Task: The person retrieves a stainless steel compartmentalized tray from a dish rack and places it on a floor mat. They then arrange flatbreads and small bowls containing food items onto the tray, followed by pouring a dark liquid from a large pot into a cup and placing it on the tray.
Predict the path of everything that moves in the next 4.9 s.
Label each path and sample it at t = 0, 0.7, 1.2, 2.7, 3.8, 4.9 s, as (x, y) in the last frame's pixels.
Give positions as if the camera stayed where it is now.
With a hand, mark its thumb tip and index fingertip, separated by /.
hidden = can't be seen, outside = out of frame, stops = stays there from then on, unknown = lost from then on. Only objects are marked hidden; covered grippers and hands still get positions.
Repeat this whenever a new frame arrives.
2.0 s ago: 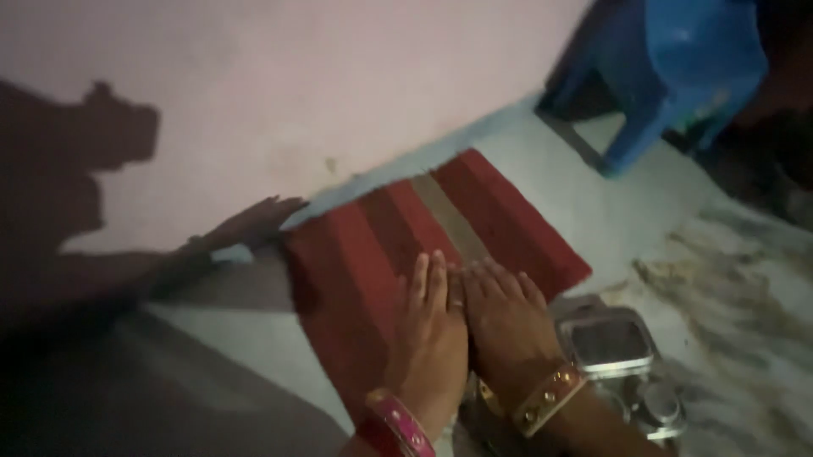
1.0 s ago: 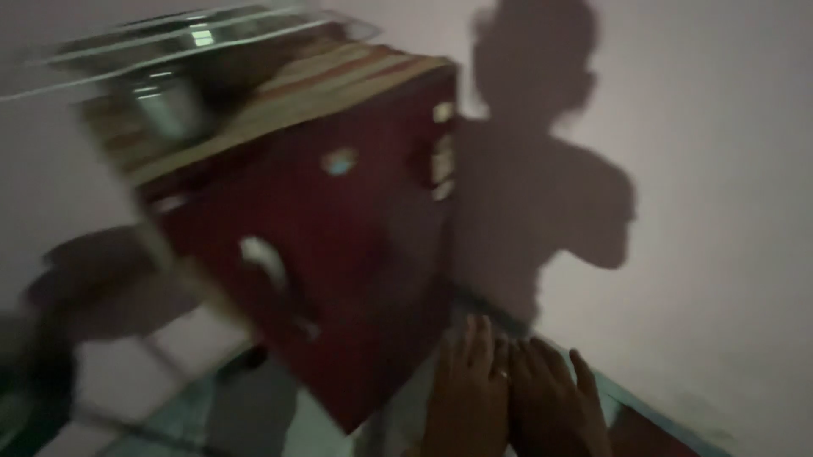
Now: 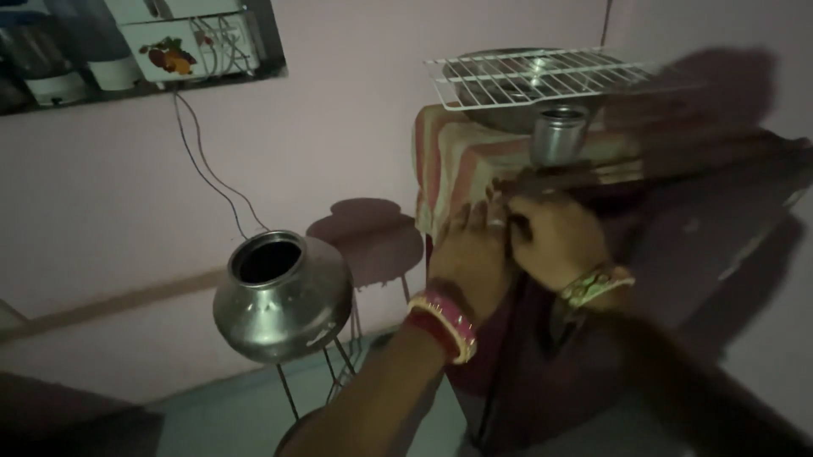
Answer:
small steel cup: (558, 136) (708, 254) (532, 167) hidden hidden (504, 327)
left hand: (502, 248)/(493, 190) (622, 298)/(621, 301) (506, 188)/(494, 191) (477, 363)/(473, 357) (485, 392)/(488, 381) (498, 336)/(499, 329)
right hand: (514, 227)/(510, 208) (673, 314)/(690, 315) (537, 207)/(542, 180) (565, 435)/(587, 406) (500, 367)/(503, 344) (517, 362)/(541, 340)

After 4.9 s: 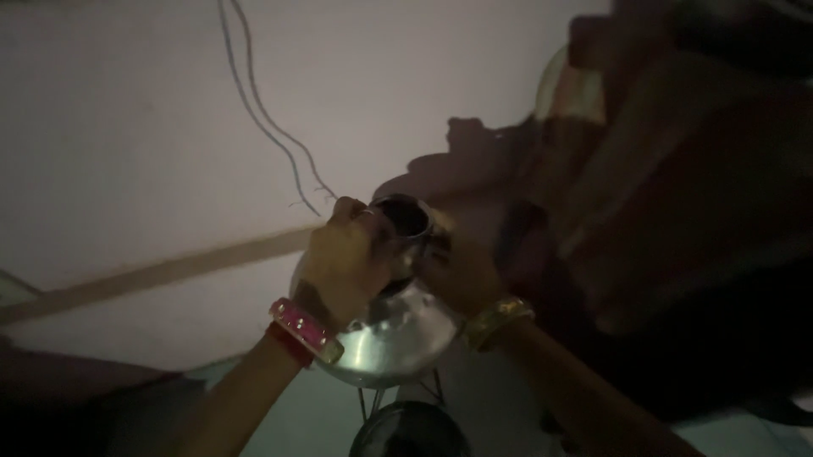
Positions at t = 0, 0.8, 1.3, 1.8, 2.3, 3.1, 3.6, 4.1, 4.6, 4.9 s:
small steel cup: (401, 231) (512, 322) (678, 340) (792, 427) outside outside outside outside outside outside
left hand: (394, 242)/(386, 233) (501, 341)/(494, 329) (681, 365)/(660, 306) (765, 439)/(775, 384) outside outside outside outside outside outside
right hand: (417, 256)/(425, 217) (488, 360)/(522, 286) (636, 359)/(692, 318) (739, 427)/(805, 408) outside outside outside outside outside outside

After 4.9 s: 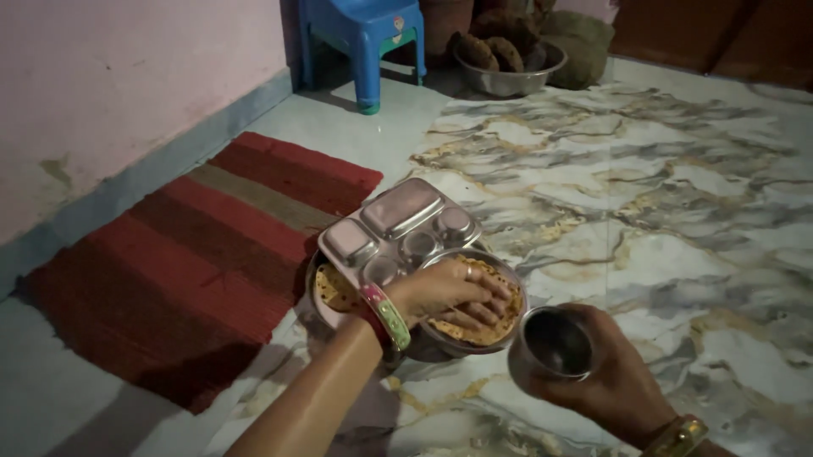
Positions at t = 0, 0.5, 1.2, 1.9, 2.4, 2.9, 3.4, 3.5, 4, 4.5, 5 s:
small steel cup: (553, 350) (565, 336) (576, 321) (571, 321) (562, 317) (533, 291) (532, 291) (531, 291) (527, 290) stops
round steel plate of flatbreads: (473, 303) (473, 303) (463, 308) (464, 307) (411, 273) (330, 376) (319, 392) (318, 391) (320, 385) (319, 384) (326, 379)
left hand: (490, 296)/(505, 298) (405, 284)/(400, 268) (422, 302)/(423, 297) (421, 304)/(426, 301) (359, 281)/(363, 274) (286, 357)/(296, 350) (274, 397)/(279, 388) (275, 401)/(279, 392) (278, 400)/(276, 390) (269, 398)/(277, 393) (285, 378)/(277, 386)
right hand: (526, 382)/(552, 312) (553, 358)/(583, 305) (556, 337)/(600, 294) (547, 332)/(585, 296) (540, 334)/(570, 289) (522, 316)/(543, 263) (521, 318)/(543, 263) (521, 319)/(541, 262) (522, 317)/(535, 262) stops

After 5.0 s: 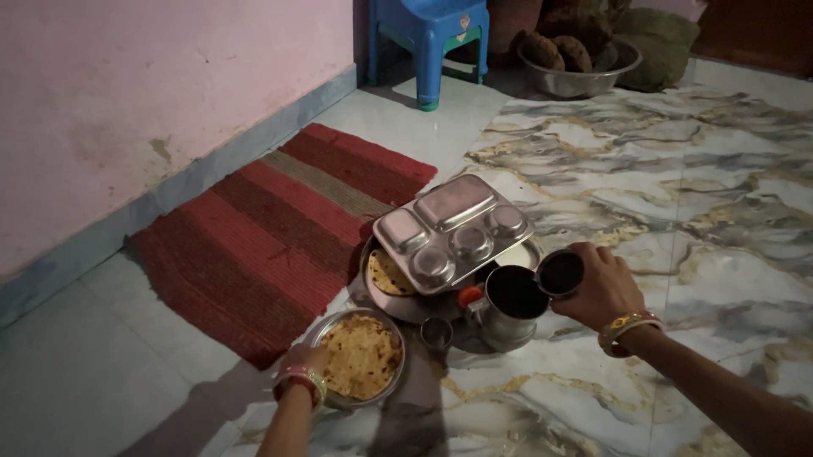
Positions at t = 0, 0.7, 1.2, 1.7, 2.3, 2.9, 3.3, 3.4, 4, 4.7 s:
left hand: (323, 350)/(314, 358) (478, 292)/(480, 279) (491, 321)/(495, 290) (482, 326)/(491, 290) stops

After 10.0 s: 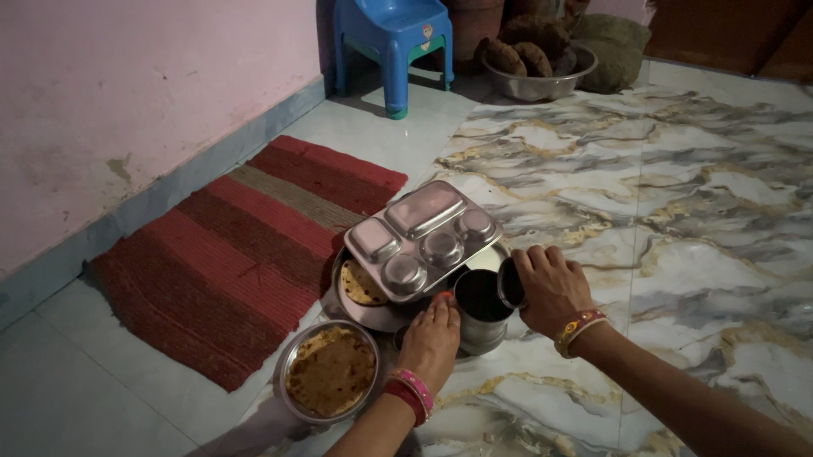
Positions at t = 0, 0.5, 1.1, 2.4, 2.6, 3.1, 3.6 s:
small steel cup: (513, 282) (509, 281) (506, 282) (505, 286) (505, 281) (495, 252) (520, 204)
left hand: (445, 332)/(450, 307) (441, 333)/(447, 308) (441, 331)/(446, 302) (446, 306)/(451, 285) (455, 299)/(458, 276) (472, 281)/(463, 235) (476, 224)/(485, 188)
right hand: (530, 303)/(516, 254) (527, 301)/(509, 252) (522, 297)/(498, 249) (518, 303)/(502, 252) (499, 314)/(508, 256) (477, 276)/(494, 231) (498, 214)/(533, 174)

